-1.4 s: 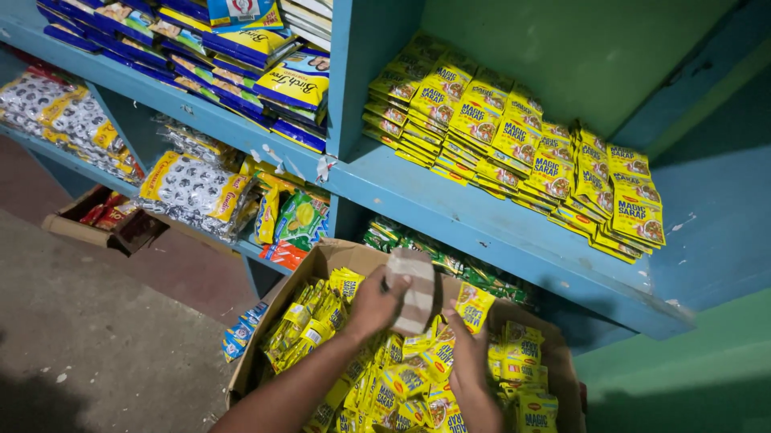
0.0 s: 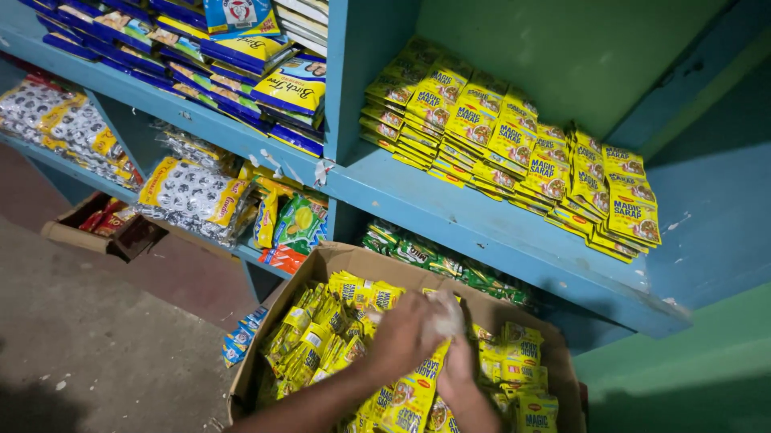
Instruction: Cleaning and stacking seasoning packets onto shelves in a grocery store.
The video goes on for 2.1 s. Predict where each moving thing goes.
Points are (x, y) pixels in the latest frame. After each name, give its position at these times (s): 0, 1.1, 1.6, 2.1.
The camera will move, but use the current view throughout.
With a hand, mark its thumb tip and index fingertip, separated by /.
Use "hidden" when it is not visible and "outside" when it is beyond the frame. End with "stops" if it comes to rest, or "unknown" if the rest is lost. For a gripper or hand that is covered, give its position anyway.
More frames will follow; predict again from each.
striped cleaning cloth: (443, 318) (433, 319) (416, 299) (442, 320)
strip of yellow Magic Sarap packets: (420, 376) (444, 350) (420, 365) (442, 354)
left hand: (440, 337)/(440, 309) (434, 332)/(442, 323) (416, 306)/(421, 288) (440, 338)/(455, 324)
right hand: (470, 314)/(442, 309) (500, 315)/(454, 299) (471, 317)/(427, 306) (472, 318)/(454, 300)

